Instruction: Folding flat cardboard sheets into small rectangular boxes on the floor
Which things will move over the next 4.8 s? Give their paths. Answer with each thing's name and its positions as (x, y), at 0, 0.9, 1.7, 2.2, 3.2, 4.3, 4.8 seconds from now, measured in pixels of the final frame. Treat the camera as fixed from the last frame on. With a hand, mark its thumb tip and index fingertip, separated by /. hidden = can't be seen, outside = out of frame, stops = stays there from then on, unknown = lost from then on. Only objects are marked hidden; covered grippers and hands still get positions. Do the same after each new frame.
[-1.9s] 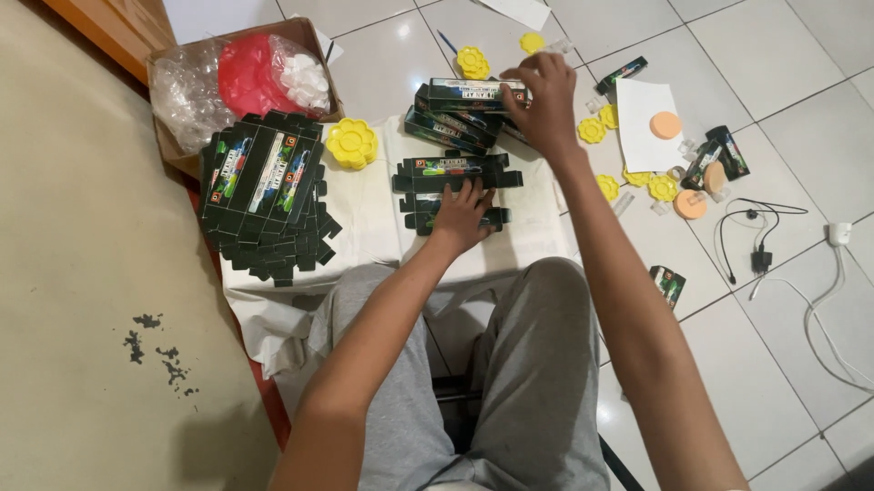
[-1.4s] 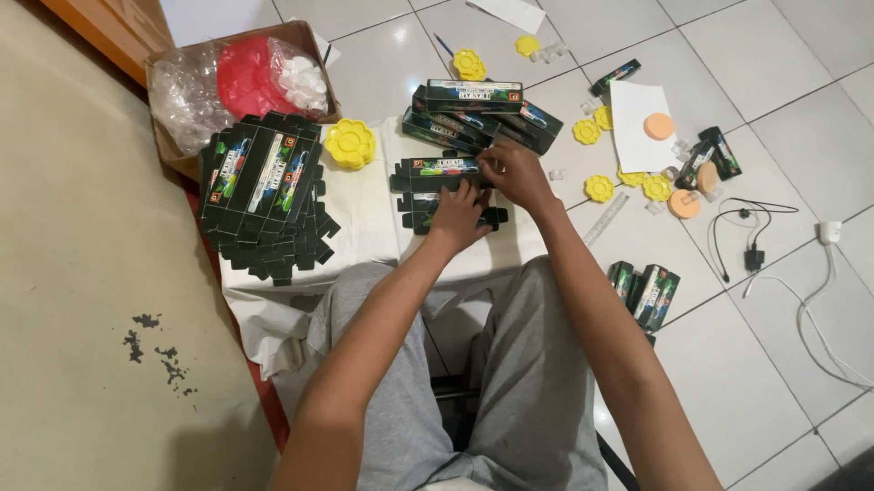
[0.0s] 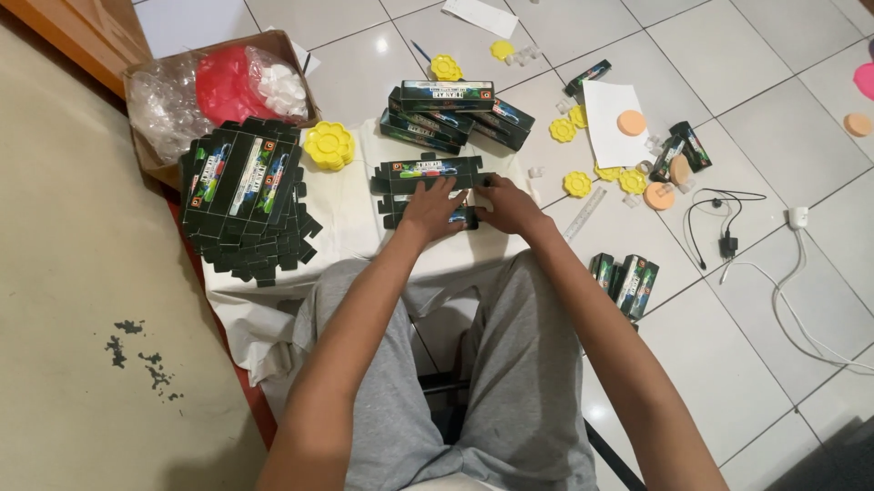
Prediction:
right hand: (477, 211)/(474, 188) (464, 217)/(472, 195) (480, 214)/(479, 212) (473, 209)/(477, 181) (473, 212)/(474, 210) (482, 209)/(470, 190) (476, 216)/(468, 203)

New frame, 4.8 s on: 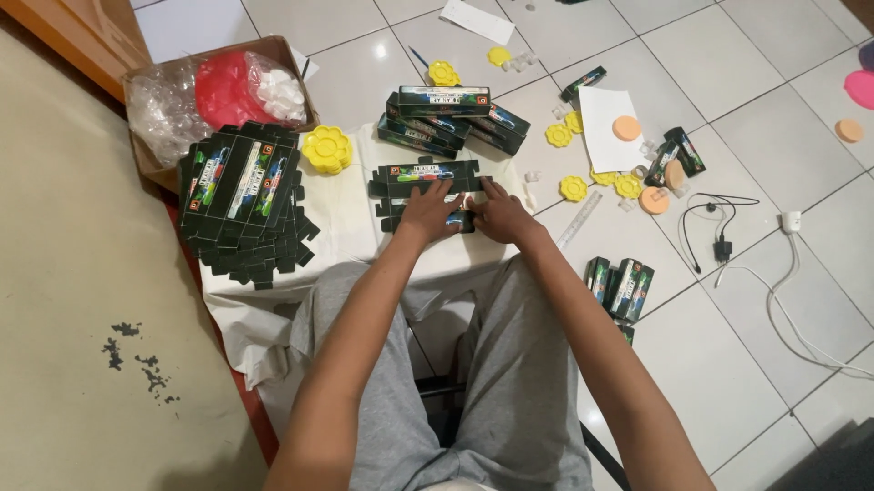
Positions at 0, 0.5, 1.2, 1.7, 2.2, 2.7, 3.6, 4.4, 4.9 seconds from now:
right hand: (475, 219)/(467, 206) (476, 222)/(469, 215) (478, 206)/(472, 193) (473, 211)/(468, 190) (469, 215)/(469, 198) (468, 220)/(469, 214) (463, 197)/(467, 182) (463, 203)/(468, 204) (468, 202)/(477, 221)

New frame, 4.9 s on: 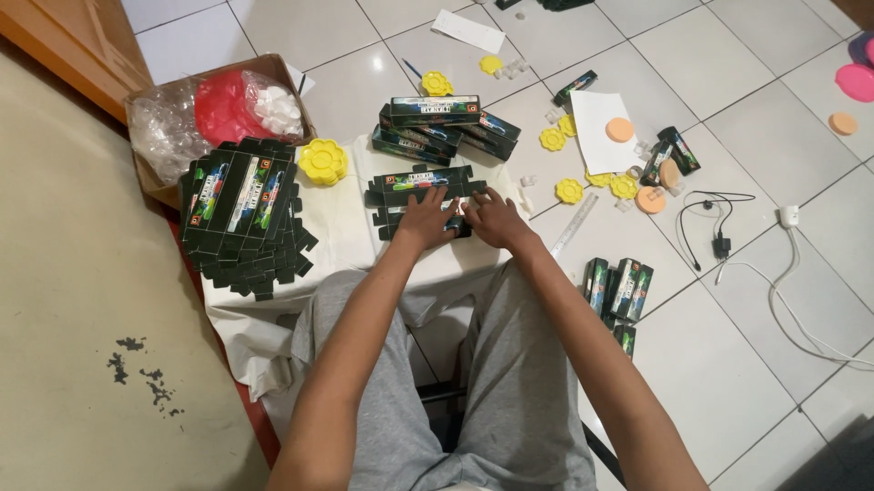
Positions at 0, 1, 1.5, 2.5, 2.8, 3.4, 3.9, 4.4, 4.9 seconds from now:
right hand: (465, 207)/(475, 225) (460, 212)/(466, 192) (459, 214)/(463, 205) (464, 202)/(470, 200) (459, 208)/(462, 193) (458, 211)/(462, 204) (459, 206)/(476, 229) (465, 202)/(470, 204) (457, 208)/(464, 194)

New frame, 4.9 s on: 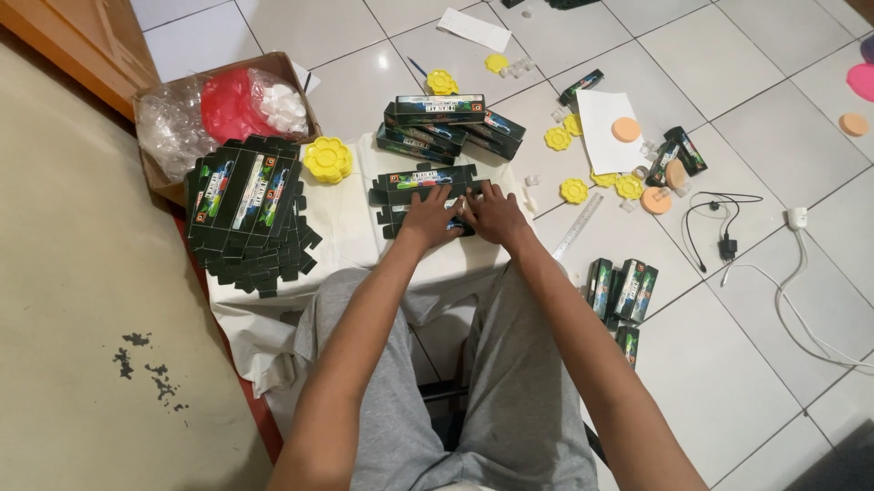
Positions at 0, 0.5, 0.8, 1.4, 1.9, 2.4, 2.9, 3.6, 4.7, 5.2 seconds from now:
right hand: (462, 208)/(469, 194) (465, 212)/(470, 213) (467, 216)/(472, 219) (475, 209)/(472, 197) (469, 217)/(469, 211) (480, 225)/(475, 218) (479, 226)/(472, 219) (484, 227)/(480, 217) (479, 225)/(476, 215) (476, 235)/(473, 226)

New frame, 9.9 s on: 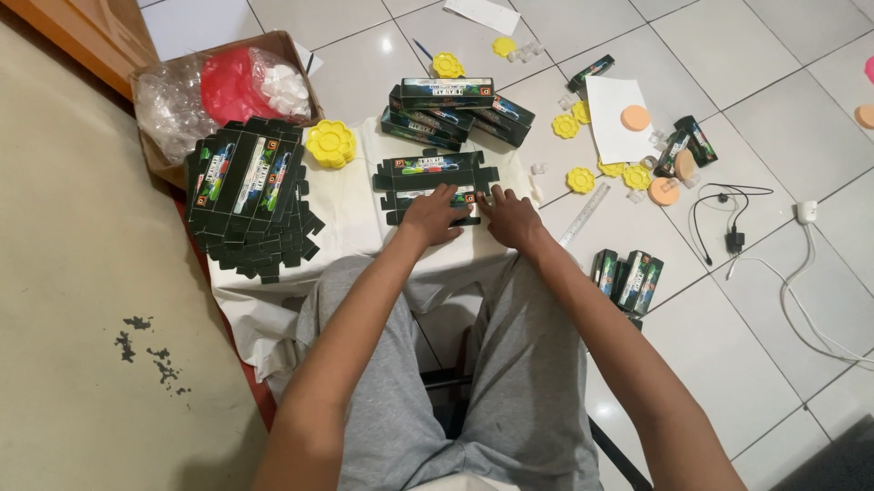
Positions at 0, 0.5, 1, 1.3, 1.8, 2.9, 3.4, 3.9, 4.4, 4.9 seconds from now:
right hand: (494, 226)/(484, 201) (491, 229)/(480, 213) (487, 231)/(482, 224) (481, 221)/(481, 219) (476, 216)/(478, 199) (476, 220)/(483, 224) (480, 219)/(480, 214) (481, 215)/(480, 211) (478, 221)/(479, 216) (476, 226)/(482, 221)

